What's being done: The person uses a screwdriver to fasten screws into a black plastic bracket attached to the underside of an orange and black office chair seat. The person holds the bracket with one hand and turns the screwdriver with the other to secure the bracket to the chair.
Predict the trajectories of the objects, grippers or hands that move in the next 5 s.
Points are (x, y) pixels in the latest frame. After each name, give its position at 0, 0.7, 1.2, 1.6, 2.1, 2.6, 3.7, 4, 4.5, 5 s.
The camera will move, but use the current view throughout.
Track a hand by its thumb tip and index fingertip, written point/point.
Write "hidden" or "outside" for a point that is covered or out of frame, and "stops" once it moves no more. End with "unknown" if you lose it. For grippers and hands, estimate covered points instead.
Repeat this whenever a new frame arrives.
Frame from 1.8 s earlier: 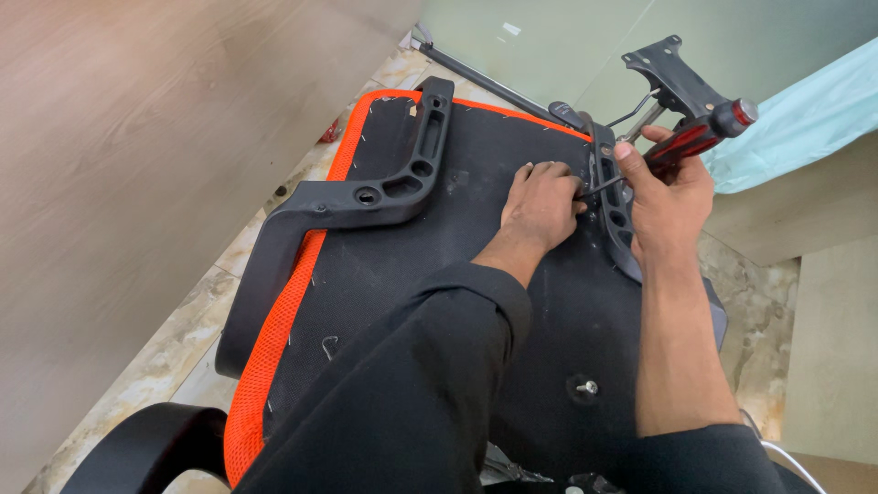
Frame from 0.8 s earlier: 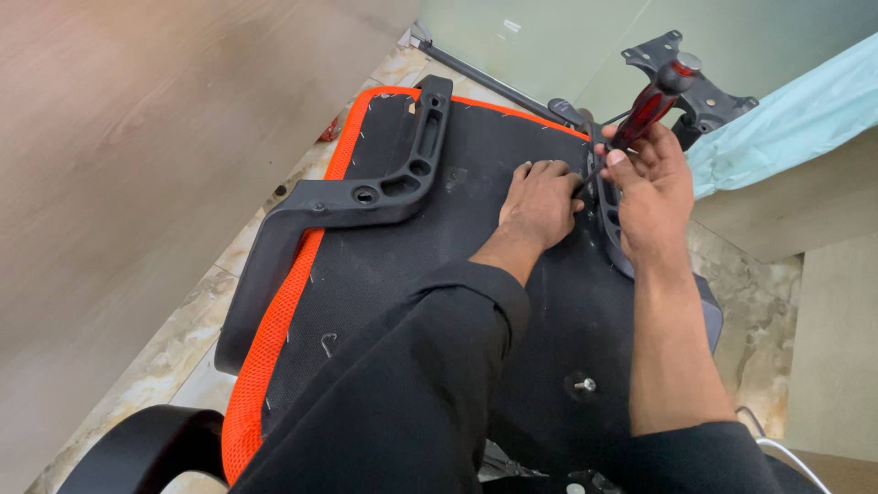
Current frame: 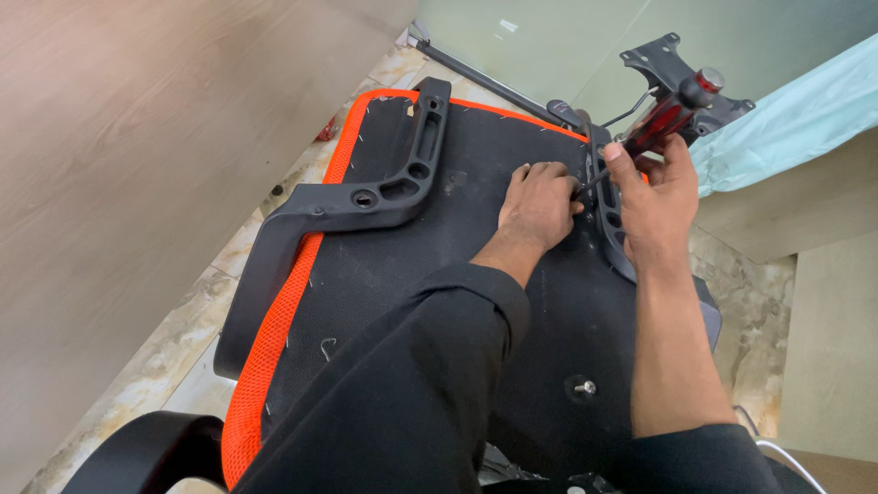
red and black screwdriver: (656, 128) (656, 125) (650, 125) (670, 150) (672, 139) (664, 141) (676, 128) (670, 143) (661, 131) (662, 125)
right hand: (614, 151)/(636, 131) (621, 154)/(635, 128) (615, 157)/(630, 126) (609, 154)/(633, 137) (614, 155)/(639, 136) (617, 156)/(636, 135) (639, 154)/(649, 134) (624, 150)/(645, 145) (619, 152)/(635, 140) (628, 154)/(627, 142)

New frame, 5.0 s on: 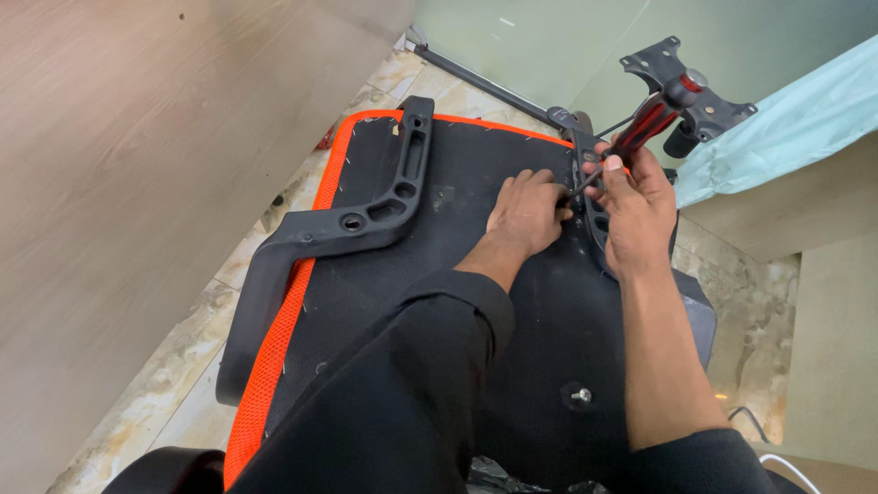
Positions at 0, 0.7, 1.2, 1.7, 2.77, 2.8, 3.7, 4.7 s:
red and black screwdriver: (642, 129) (658, 148) (655, 150) (645, 153) (659, 142) (660, 140) (664, 178) (638, 182)
left hand: (567, 212)/(566, 203) (568, 217)/(558, 207) (561, 214)/(561, 202) (563, 213)/(561, 202) (551, 218)/(576, 172) (549, 221)/(577, 172) (569, 254)/(576, 191) (566, 254)/(572, 194)
right hand: (610, 159)/(609, 147) (603, 159)/(614, 146) (604, 163)/(614, 149) (598, 173)/(608, 154) (619, 167)/(636, 144) (617, 169)/(635, 145) (616, 200)/(634, 173) (598, 206)/(616, 183)

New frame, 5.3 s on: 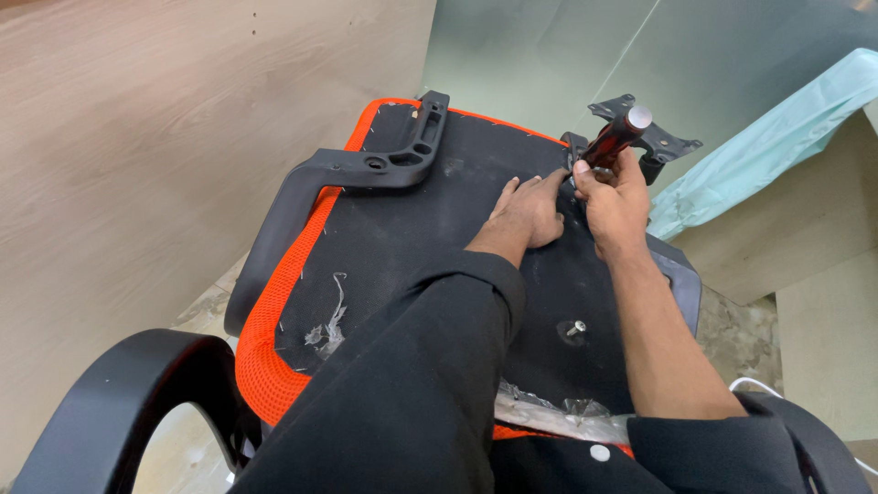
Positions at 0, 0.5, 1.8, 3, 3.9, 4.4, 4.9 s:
red and black screwdriver: (608, 144) (618, 146) (633, 145) (645, 124) (629, 126) stops
left hand: (557, 220)/(559, 170) (561, 222)/(564, 170) (563, 228)/(571, 178) (563, 190)/(563, 176) (540, 190)/(552, 174) (544, 191)/(556, 176) (556, 177)/(556, 171)
right hand: (579, 165)/(592, 145) (585, 167)/(596, 146) (598, 161)/(606, 145) (613, 135)/(607, 132) (594, 141)/(594, 135) (598, 148)/(608, 128) (584, 140)/(614, 128)

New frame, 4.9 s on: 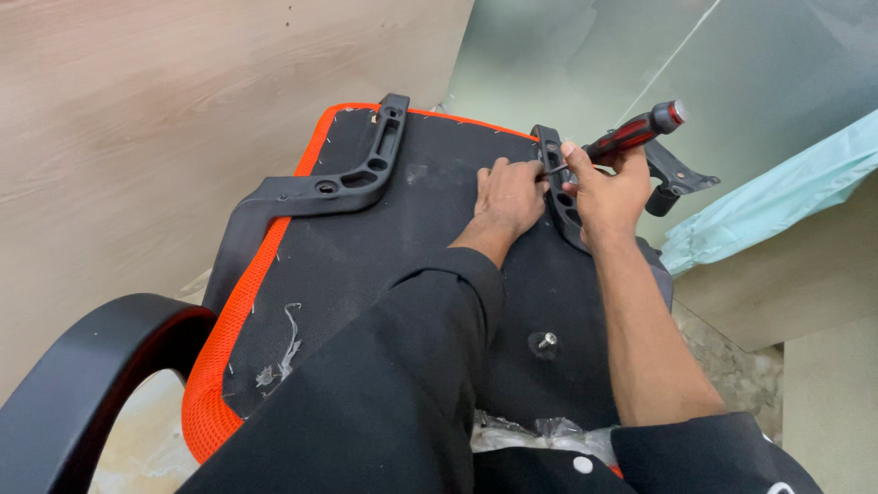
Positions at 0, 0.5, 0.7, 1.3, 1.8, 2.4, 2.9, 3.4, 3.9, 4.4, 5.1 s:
red and black screwdriver: (616, 143) (598, 141) (612, 144) (613, 147) (623, 154) (629, 148) (609, 134) (613, 145) (605, 147) (609, 137) (613, 142)
left hand: (539, 187)/(540, 181) (548, 186)/(549, 173) (552, 178)/(547, 175) (552, 185)/(537, 180) (518, 207)/(539, 172) (517, 208)/(537, 174) (513, 210)/(529, 179) (539, 186)/(545, 168) (535, 193)/(543, 171) (527, 214)/(533, 171) (524, 220)/(538, 168)
right hand: (567, 151)/(599, 140) (563, 151)/(592, 131) (578, 149)/(606, 139) (578, 150)/(598, 135) (584, 147)/(600, 143) (598, 150)/(612, 149) (585, 151)/(600, 124) (579, 153)/(602, 132) (568, 153)/(595, 133) (569, 145)/(598, 132) (570, 132)/(588, 141)

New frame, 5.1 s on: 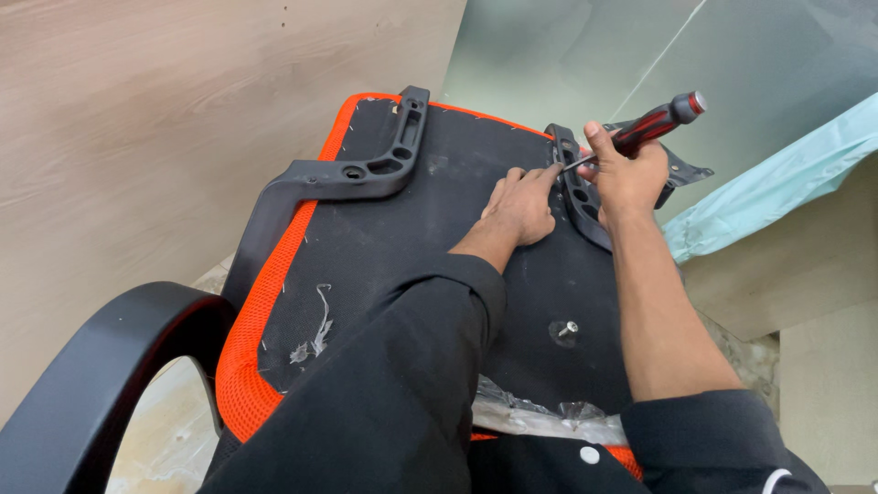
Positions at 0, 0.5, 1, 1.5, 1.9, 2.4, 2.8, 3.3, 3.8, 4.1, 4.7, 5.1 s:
right hand: (592, 126)/(609, 135) (588, 135)/(605, 136) (590, 139)/(609, 139) (589, 134)/(606, 140) (603, 145)/(626, 122) (604, 149)/(628, 127) (604, 143)/(624, 134) (601, 144)/(608, 133) (606, 156)/(628, 129) (598, 142)/(616, 139) (596, 140)/(609, 132) (582, 145)/(605, 134)

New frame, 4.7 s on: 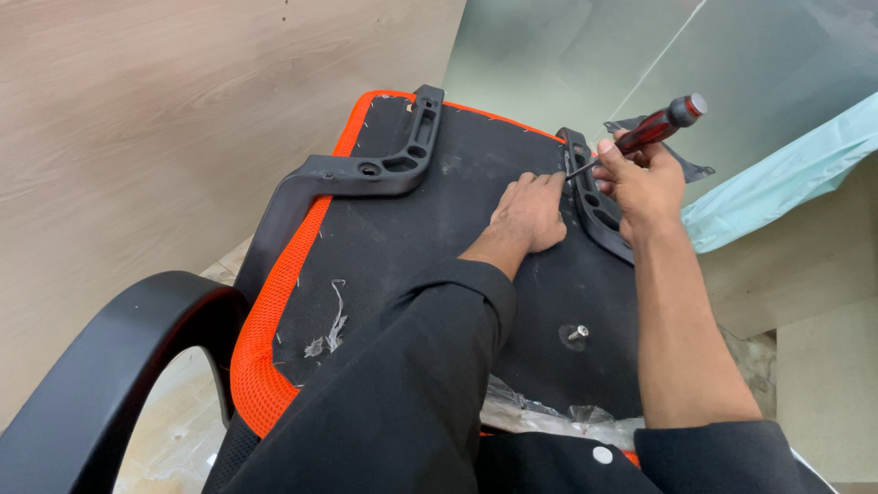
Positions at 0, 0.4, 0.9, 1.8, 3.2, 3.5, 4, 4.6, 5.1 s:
red and black screwdriver: (641, 136) (637, 135) (641, 133) (646, 136) (637, 140) (640, 146) (646, 149) (648, 155) (651, 160)
right hand: (605, 143)/(618, 135) (591, 147)/(613, 136) (603, 147)/(624, 133) (612, 148)/(635, 131) (601, 153)/(624, 138) (594, 151)/(614, 139) (604, 145)/(623, 148) (620, 143)/(637, 140) (627, 152)/(651, 146)

